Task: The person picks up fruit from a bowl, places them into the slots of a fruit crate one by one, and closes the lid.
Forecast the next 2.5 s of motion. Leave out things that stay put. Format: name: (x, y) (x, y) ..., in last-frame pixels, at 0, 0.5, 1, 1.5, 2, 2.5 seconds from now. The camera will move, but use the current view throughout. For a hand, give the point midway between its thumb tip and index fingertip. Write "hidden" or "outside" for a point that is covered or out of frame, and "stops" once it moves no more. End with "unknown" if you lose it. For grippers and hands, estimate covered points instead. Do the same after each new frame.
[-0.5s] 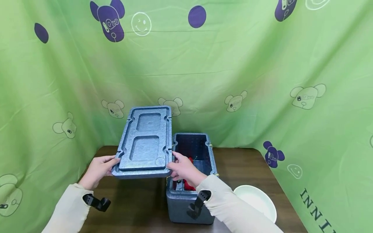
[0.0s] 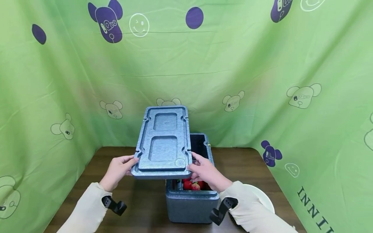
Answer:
blue-gray foam box lid: (164, 138) (165, 139) (173, 148) (164, 145) (167, 132) (171, 125)
left hand: (148, 158) (150, 158) (150, 161) (141, 152) (153, 138) (152, 134)
right hand: (199, 160) (202, 156) (210, 151) (204, 142) (202, 143) (205, 134)

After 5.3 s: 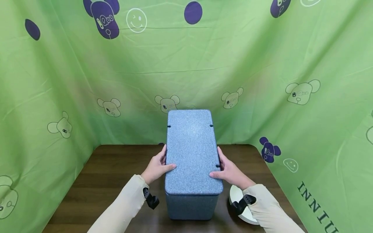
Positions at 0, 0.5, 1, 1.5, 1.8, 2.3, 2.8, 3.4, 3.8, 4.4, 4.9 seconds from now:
blue-gray foam box lid: (192, 148) (191, 152) (191, 155) stops
left hand: (181, 154) (180, 155) (183, 158) (192, 164) (199, 171) (198, 173) (197, 172) (191, 158) (190, 157) (187, 146) (187, 148)
right hand: (223, 159) (222, 160) (222, 160) (217, 162) (210, 171) (211, 173) (213, 172) (214, 157) (215, 155) (214, 146) (212, 141)

